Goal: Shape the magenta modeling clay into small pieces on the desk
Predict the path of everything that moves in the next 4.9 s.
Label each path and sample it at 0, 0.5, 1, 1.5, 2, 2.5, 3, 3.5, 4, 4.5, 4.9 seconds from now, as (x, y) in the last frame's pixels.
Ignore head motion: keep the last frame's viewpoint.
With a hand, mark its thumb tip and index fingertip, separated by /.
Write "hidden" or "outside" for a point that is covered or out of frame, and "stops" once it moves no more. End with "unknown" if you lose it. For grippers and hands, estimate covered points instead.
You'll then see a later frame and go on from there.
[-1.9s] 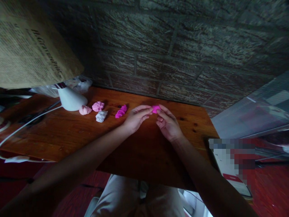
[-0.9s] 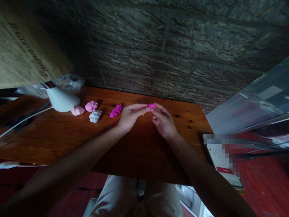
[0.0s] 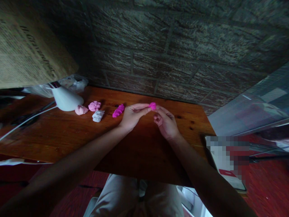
small ruffled magenta clay piece: (153, 106) (153, 106) (150, 108) (150, 109) (151, 108) (151, 109) (160, 104) (156, 111) (155, 115) (133, 112) (117, 110)
long magenta clay lump: (118, 111) (118, 111) (118, 111) (118, 111) (118, 111) (118, 111) (118, 111) (122, 108) (141, 111) (116, 92) (136, 103)
left hand: (153, 110)/(150, 106) (153, 110)/(151, 107) (150, 109)/(149, 103) (150, 109)/(150, 106) (150, 108)/(150, 107) (151, 109)/(150, 107) (143, 97)/(144, 106) (128, 113)/(123, 111) (146, 114)/(147, 108) (122, 79)/(132, 89) (145, 106)/(147, 107)
right hand: (155, 108)/(154, 106) (153, 110)/(154, 106) (151, 111)/(151, 109) (150, 113)/(155, 101) (152, 111)/(153, 105) (150, 112)/(151, 107) (162, 104)/(158, 104) (158, 108)/(156, 107) (149, 115)/(149, 114) (128, 112)/(126, 112) (143, 111)/(142, 109)

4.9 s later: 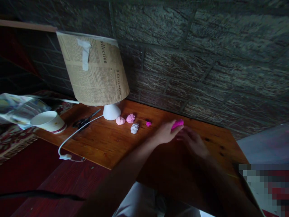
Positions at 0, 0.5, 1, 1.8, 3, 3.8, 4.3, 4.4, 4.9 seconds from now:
long magenta clay lump: (177, 125) (182, 136) (188, 137) (183, 129) (157, 121) stops
small rounded magenta clay piece: hidden hidden hidden (208, 136) (189, 135) (189, 133) (190, 133) (191, 134) (188, 132)
left hand: (182, 127)/(181, 127) (183, 140)/(180, 136) (187, 139)/(185, 138) (179, 128)/(177, 127) (194, 142)/(191, 131) (191, 134)/(191, 124) (191, 134)/(192, 127) (191, 135)/(193, 128) (190, 137)/(190, 127)
right hand: (179, 131)/(174, 127) (185, 140)/(179, 133) (188, 137)/(187, 134) (211, 134)/(211, 134) (192, 132)/(182, 133) (192, 131)/(188, 131) (194, 133)/(185, 132) (194, 132)/(185, 133) (192, 130)/(185, 132)

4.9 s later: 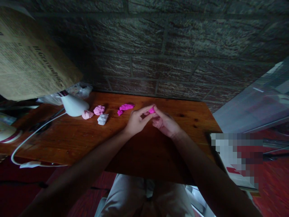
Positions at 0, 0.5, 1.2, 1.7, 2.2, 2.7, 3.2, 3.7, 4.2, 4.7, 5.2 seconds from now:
right hand: (152, 108)/(148, 112) (151, 113)/(152, 113) (154, 110)/(154, 109) (151, 112)/(150, 108) (150, 114)/(150, 111) (151, 115)/(152, 113) (153, 112)/(152, 110) (151, 110)/(146, 118) (151, 112)/(148, 111) (151, 114)/(149, 113) (157, 108)/(152, 110)

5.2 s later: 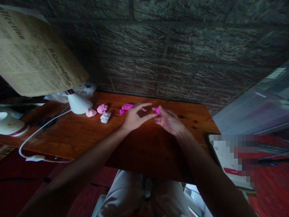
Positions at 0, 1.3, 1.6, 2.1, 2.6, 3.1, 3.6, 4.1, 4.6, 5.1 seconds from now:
small rounded magenta clay piece: (158, 111) (161, 114) (158, 110) (159, 111) (153, 114) (150, 112) (152, 113) (152, 117) (149, 118) (152, 116)
left hand: (155, 116)/(153, 105) (156, 117)/(153, 105) (154, 114)/(151, 104) (153, 114)/(152, 105) (157, 118)/(157, 110) (154, 116)/(151, 112) (154, 117)/(155, 110) (156, 121)/(156, 115) (158, 123)/(149, 118) (155, 120)/(153, 116)
right hand: (157, 107)/(153, 110) (158, 107)/(157, 109) (159, 108)/(158, 104) (159, 110)/(158, 104) (153, 110)/(151, 109) (153, 111)/(150, 108) (153, 111)/(149, 111) (152, 116)/(150, 112) (149, 116)/(147, 114) (152, 114)/(149, 113)

